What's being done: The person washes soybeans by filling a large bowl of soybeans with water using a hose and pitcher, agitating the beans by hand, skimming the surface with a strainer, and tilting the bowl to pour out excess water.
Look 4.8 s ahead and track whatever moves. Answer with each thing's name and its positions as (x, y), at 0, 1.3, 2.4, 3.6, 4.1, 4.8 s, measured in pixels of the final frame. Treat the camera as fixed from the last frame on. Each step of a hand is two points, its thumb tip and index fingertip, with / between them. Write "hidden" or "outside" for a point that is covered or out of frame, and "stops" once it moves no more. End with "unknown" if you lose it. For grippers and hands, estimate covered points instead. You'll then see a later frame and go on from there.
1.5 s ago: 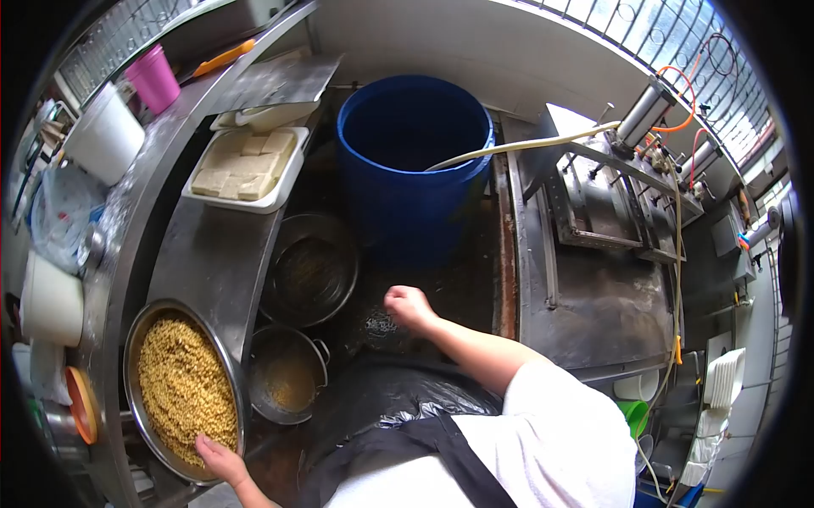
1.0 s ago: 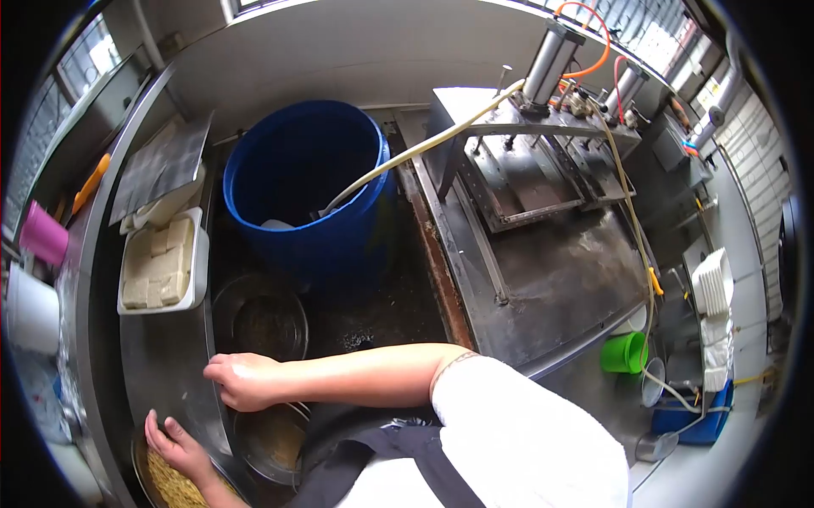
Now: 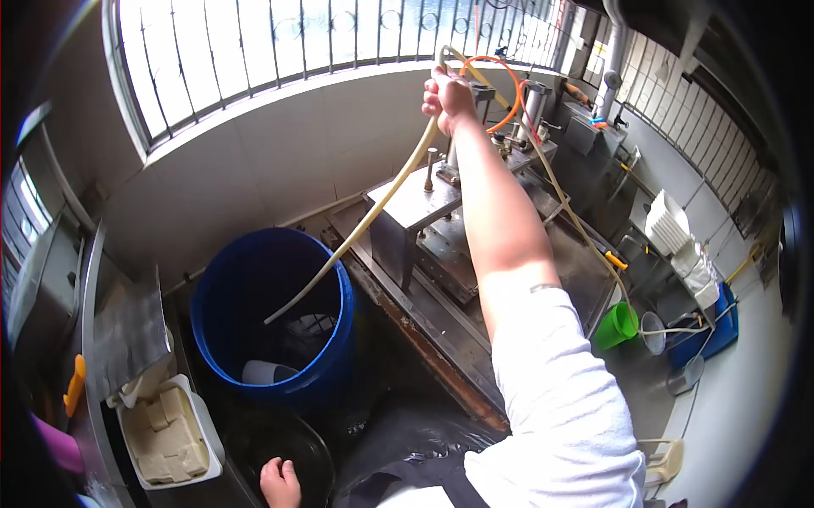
cream rubber hose: (429, 133) (533, 394) (492, 480) (590, 478) outside (585, 458)
left hand: (290, 462)/(282, 458) (420, 413)/(434, 409) outside outside (544, 497)/(547, 492) (584, 489)/(576, 493)
right hand: (436, 69)/(430, 69) (599, 371)/(591, 367) (625, 423)/(610, 423) (603, 466)/(592, 444) outside (628, 406)/(619, 399)

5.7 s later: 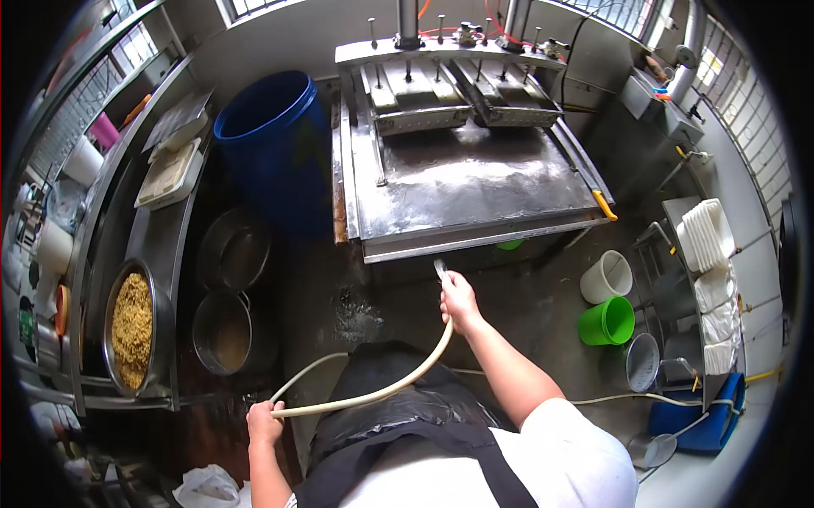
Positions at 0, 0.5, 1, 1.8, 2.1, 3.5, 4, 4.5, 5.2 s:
cream rubber hose: (394, 387) (386, 378) (346, 407) (298, 398) (293, 353) (225, 342) (149, 378) (134, 368) (123, 345)
left hand: (282, 404)/(275, 415) (292, 434)/(287, 443) (279, 448)/(278, 456) (280, 468)/(285, 481) (260, 431)/(264, 445) (218, 407)/(221, 417) (120, 374)/(125, 373) (117, 355)/(122, 352) (125, 350)/(128, 353)
right hand: (444, 276)/(440, 277) (425, 234)/(422, 236) (356, 277)/(356, 278) (278, 278)/(280, 279) (284, 255)/(284, 256) (210, 239)/(210, 240) (124, 363)/(124, 354) (105, 342)/(107, 334) (162, 279)/(162, 273)

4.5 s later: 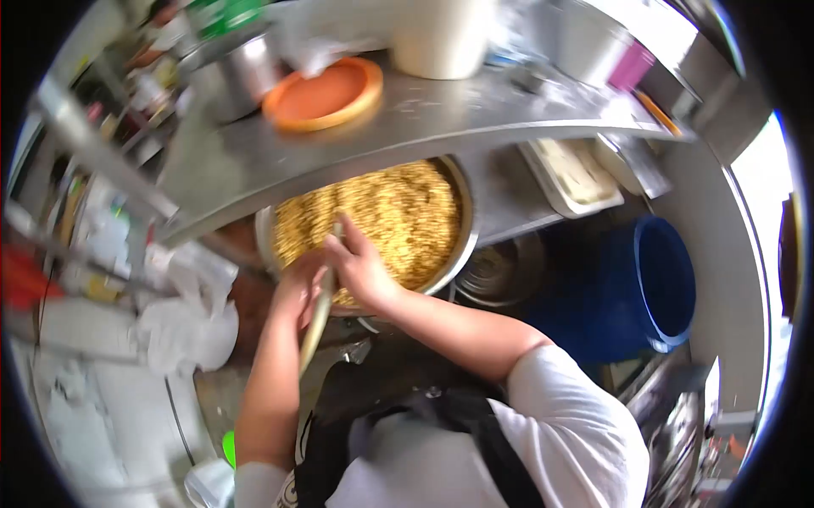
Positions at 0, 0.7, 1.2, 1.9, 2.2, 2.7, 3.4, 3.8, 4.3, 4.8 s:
cream rubber hose: (318, 317) (337, 252) (323, 246) (315, 241) (321, 234) (325, 241) (338, 236) (362, 251) (368, 252) (361, 257)
white plastic pitcher: hidden hidden hidden hidden (622, 270) (622, 270) (622, 270) (622, 270) (622, 270) (621, 297)
left hand: (316, 255)/(325, 254) (332, 267)/(330, 265) (317, 260)/(320, 266) (315, 263)/(305, 264) (321, 261)/(310, 263) (325, 266)/(316, 268) (348, 265)/(334, 268) (373, 275)/(361, 285) stops
right hand: (325, 238)/(339, 214) (474, 302)/(480, 291) (508, 360)/(509, 357) (537, 338)/(537, 339) (531, 336)/(531, 336) (545, 343)/(548, 345) (634, 287)/(640, 288) (608, 286)/(606, 295) (622, 293)/(620, 294) (610, 293)/(621, 287)

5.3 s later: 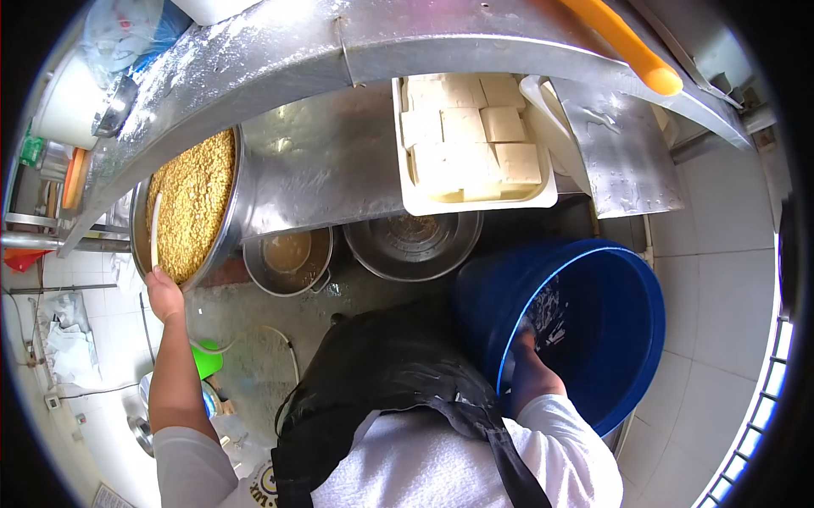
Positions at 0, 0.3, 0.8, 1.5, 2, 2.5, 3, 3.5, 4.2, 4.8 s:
cream rubber hose: (154, 251) (154, 251) (147, 257) (136, 250) (136, 253) (139, 247) (140, 243) (148, 248) (148, 246) (145, 252)
white plastic pitcher: (515, 349) (526, 334) (535, 351) (162, 324) (148, 257) (163, 234) (530, 367) (545, 363) (525, 369) (481, 379)
left hand: (157, 266)/(157, 275) (157, 267)/(158, 274) (148, 272)/(151, 274) (137, 258)/(138, 263) (137, 259)/(137, 260) (139, 257)/(139, 260) (140, 254)/(142, 255) (149, 259)/(150, 265) stops
right hand: (510, 329)/(521, 325) (527, 325)/(535, 326) (589, 336)/(592, 334) (145, 275)/(139, 227) (134, 250)/(136, 238) (140, 229)/(129, 203) (558, 322)/(588, 314) (529, 341)/(541, 334) (526, 301)/(522, 301) (579, 356)/(577, 360)

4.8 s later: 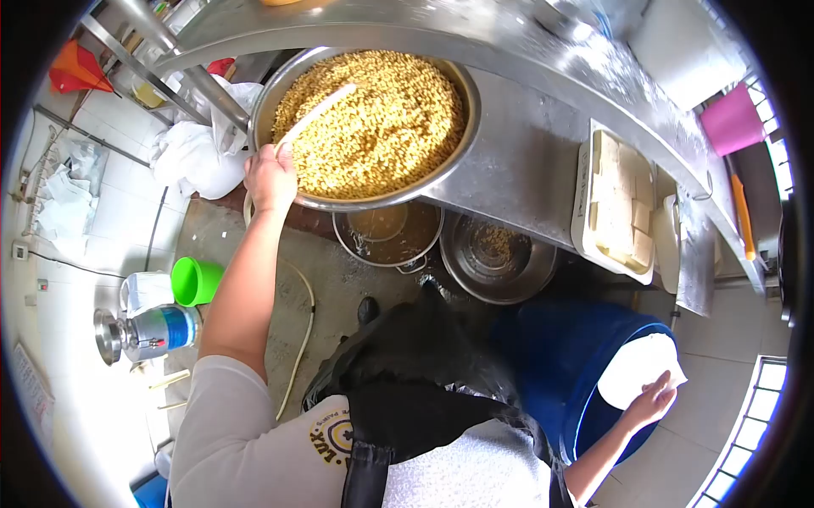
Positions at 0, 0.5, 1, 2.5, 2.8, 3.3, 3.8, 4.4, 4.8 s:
cream rubber hose: (289, 137) (276, 120) (241, 154) (291, 118) (290, 116) (285, 117) (256, 135) (241, 156) (236, 150)
white plastic pitcher: (639, 371) (521, 300) (303, 192) (652, 378) hidden hidden hidden hidden hidden
heap of yellow soybeans: (366, 124) (366, 124) (366, 124) (366, 124) (366, 124) (360, 136) (363, 171) (374, 166) (334, 143)
left hand: (286, 147)/(275, 152) (270, 131)/(264, 121) (269, 139)/(268, 106) (283, 130)/(284, 109) (281, 128)/(278, 114) (279, 127)/(273, 117) (245, 152)/(242, 150) (227, 172)/(230, 166) (221, 165)/(225, 163)
right hand: (670, 372)/(661, 379) (623, 251)/(613, 267) (273, 127)/(302, 112) (670, 329)/(691, 321) (584, 290)/(600, 286) (339, 152)/(352, 107) (366, 120)/(377, 114) (361, 140)/(372, 137) (321, 79)/(340, 68)

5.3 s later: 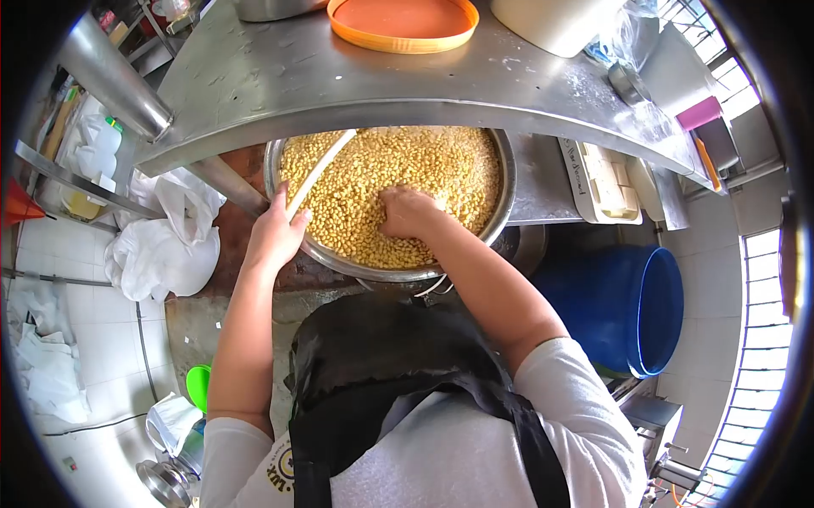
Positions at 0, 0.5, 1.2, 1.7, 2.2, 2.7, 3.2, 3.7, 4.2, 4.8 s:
cream rubber hose: (303, 193) (322, 218) (337, 239) (328, 231) (328, 227) (325, 238) (335, 275) (315, 254) (316, 242) (317, 238)
heap of yellow soybeans: (388, 193) (395, 196) (401, 212) (395, 218) (397, 217) (402, 216) (398, 218) (399, 216) (392, 216) (398, 212)
left hand: (304, 210)/(283, 183) (314, 235)/(306, 230) (329, 263)/(294, 241) (319, 252)/(299, 239) (320, 248)/(300, 233) (312, 261)/(295, 252) (321, 298)/(298, 312) (308, 278)/(293, 296) (310, 262)/(299, 277) (308, 258)/(299, 275)
right hand: (383, 227)/(383, 201) (407, 240)/(409, 228) (435, 223)/(427, 205) (427, 134)/(427, 118) (392, 167)/(387, 165) (401, 208)/(393, 181) (390, 236)/(382, 215) (396, 210)/(393, 203) (426, 127)/(424, 117) (473, 174)/(451, 182)

